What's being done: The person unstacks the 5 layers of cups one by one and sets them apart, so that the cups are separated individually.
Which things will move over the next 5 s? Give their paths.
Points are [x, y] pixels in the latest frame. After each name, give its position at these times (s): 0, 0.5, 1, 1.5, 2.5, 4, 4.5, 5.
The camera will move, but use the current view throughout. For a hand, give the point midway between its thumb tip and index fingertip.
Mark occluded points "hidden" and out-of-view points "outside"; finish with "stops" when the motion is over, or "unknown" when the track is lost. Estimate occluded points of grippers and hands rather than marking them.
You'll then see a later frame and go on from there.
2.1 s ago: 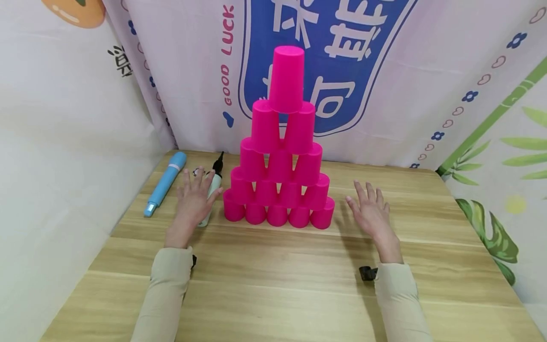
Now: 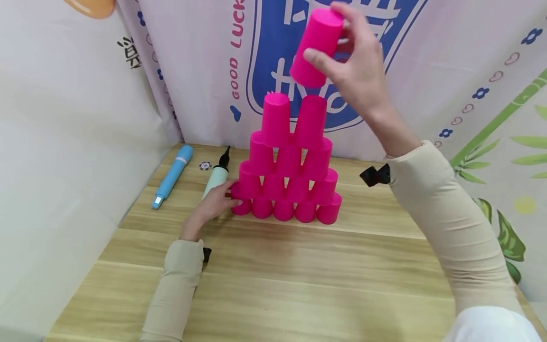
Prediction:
pink plastic cup: [316, 48] [370, 131] [367, 170] [368, 172] [361, 170] stops
pink plastic cup: [310, 123] [310, 123] [310, 123] [310, 123] [311, 120] [390, 175] [379, 174] [379, 174]
right hand: [314, 35] [366, 120] [363, 163] [366, 152] [308, 107] [388, 167] [375, 103] [273, 97]

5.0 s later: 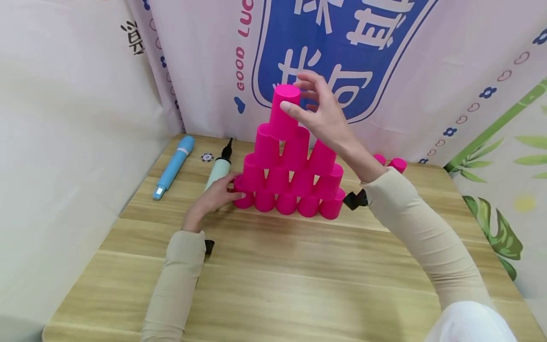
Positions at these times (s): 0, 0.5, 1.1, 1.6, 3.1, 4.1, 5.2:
pink plastic cup: [284, 112] [284, 111] [388, 98] [434, 149] [412, 173] stops
pink plastic cup: [321, 159] [321, 159] [321, 159] [321, 159] [321, 159] [323, 154] [424, 186]
right hand: [286, 89] [278, 101] [382, 91] [430, 142] [418, 128] [320, 140] [425, 173]

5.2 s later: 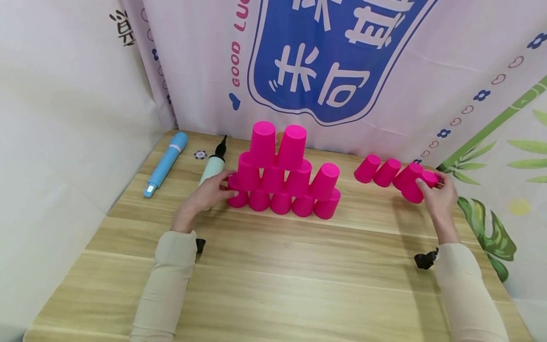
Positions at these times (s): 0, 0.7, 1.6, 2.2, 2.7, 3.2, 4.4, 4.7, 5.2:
pink plastic cup: [419, 187] [427, 190] stops
pink plastic cup: [291, 147] [291, 147] [291, 147] [292, 146] [361, 131] [410, 173] [405, 191] [411, 190] [411, 190]
right hand: [420, 174] [430, 178] [303, 131] [286, 136] [357, 122] [407, 163] [405, 170] [372, 143] [269, 129]

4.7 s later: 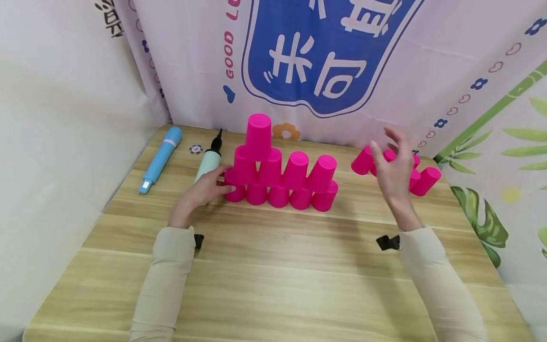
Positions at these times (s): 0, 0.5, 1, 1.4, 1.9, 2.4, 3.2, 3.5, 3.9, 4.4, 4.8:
pink plastic cup: [258, 137] [258, 137] [258, 137] [268, 131] [379, 146] [379, 173] [378, 179] [382, 173] stops
pink plastic cup: [321, 174] [321, 174] [321, 174] [321, 174] [321, 174] [321, 174] [321, 174] [321, 174] [321, 174] [327, 169] [371, 169]
right hand: [369, 135] [264, 121] [251, 125] [263, 121] [373, 135] [377, 164] [377, 169] [376, 160] [324, 161] [325, 163] [370, 162]

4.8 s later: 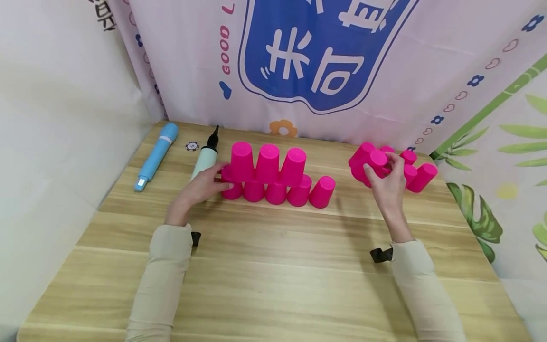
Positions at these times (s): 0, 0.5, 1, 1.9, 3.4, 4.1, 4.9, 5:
pink plastic cup: [369, 166] [371, 184] [368, 182] stops
pink plastic cup: [293, 167] [293, 167] [293, 167] [293, 167] [391, 192] [384, 192] stops
right hand: [368, 159] [370, 176] [366, 173] [291, 158] [393, 180] [388, 173] [253, 151] [253, 153]

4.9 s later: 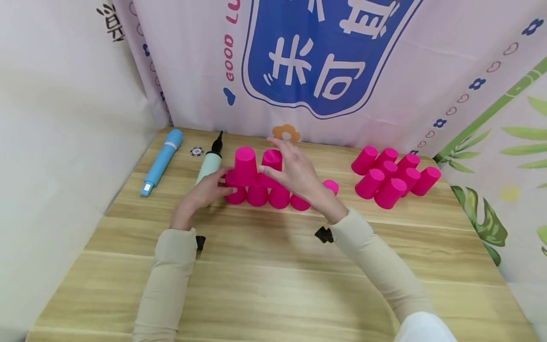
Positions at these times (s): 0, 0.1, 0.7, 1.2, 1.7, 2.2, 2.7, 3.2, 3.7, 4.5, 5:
pink plastic cup: [271, 166] [271, 166] [302, 162] [432, 169] [429, 192] [415, 200] stops
pink plastic cup: [245, 166] [245, 166] [245, 166] [245, 166] [245, 166] [245, 166] [245, 166] [245, 166] [244, 167] [297, 157] [442, 165]
right hand: [257, 155] [257, 157] [297, 154] [423, 162] [429, 180] [414, 190] [393, 158] [260, 143] [230, 152] [294, 146] [438, 155]

